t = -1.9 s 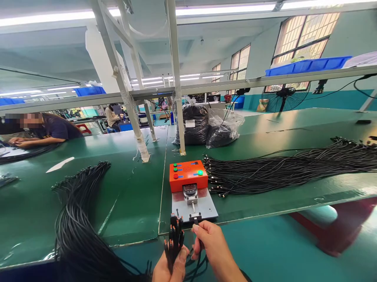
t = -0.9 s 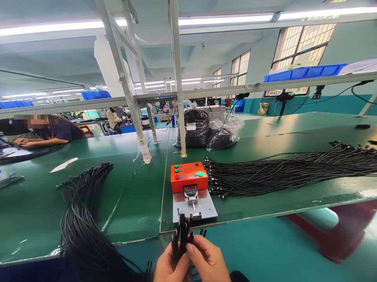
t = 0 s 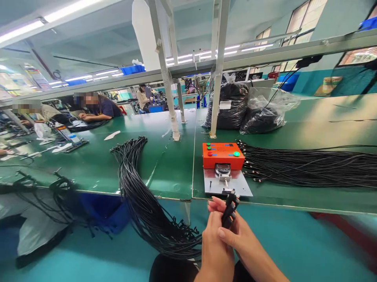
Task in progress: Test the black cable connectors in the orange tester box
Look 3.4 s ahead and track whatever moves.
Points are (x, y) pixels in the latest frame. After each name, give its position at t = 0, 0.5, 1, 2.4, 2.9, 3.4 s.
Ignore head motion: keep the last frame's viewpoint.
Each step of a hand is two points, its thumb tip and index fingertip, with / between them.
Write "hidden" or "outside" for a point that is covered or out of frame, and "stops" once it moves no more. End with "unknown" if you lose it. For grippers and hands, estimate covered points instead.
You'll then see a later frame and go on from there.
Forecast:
bundle of black cables: (144, 210) (143, 218) (139, 199) hidden (144, 186) (143, 187)
right hand: (220, 228)/(214, 201) (212, 220)/(209, 213) (225, 212)/(218, 207) (223, 205)/(223, 212) (240, 193)/(231, 183) (235, 200)/(228, 185)

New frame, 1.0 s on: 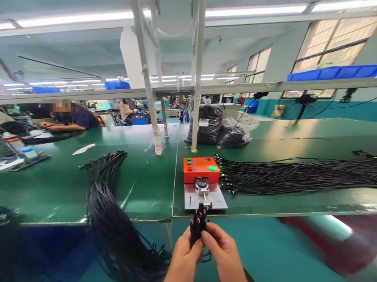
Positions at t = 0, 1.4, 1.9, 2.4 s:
bundle of black cables: (112, 227) hidden (119, 211) (118, 212)
right hand: (203, 231)/(198, 226) (202, 223)/(203, 231) (216, 209)/(209, 199) (211, 217)/(206, 201)

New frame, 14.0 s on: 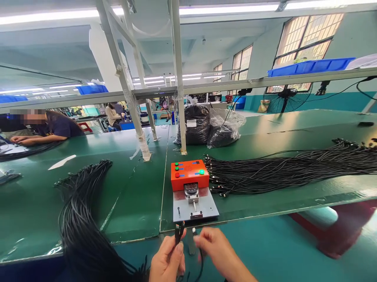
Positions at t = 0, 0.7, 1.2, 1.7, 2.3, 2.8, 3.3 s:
single black cable: hidden (199, 234) (198, 234) (201, 234) (206, 239) (207, 234) (205, 231)
single black cable: hidden (175, 236) (181, 238) (187, 239) (199, 233) (197, 237) (196, 238)
left hand: (183, 241)/(186, 233) (182, 242)/(179, 241) unknown
right hand: (192, 236)/(203, 248) (198, 226)/(193, 234) (197, 219)/(194, 226) (197, 229)/(195, 237) (202, 221)/(196, 227) (195, 218)/(193, 224) (195, 214)/(194, 224)

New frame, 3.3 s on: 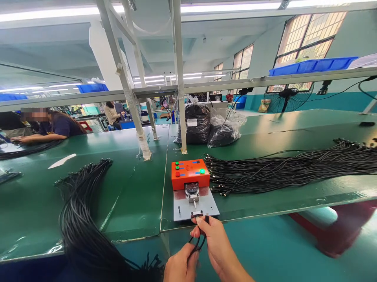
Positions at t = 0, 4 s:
bundle of black cables: (87, 239) (120, 173)
left hand: (193, 250)/(201, 253) outside
right hand: (196, 214)/(194, 224) (228, 155)/(227, 154)

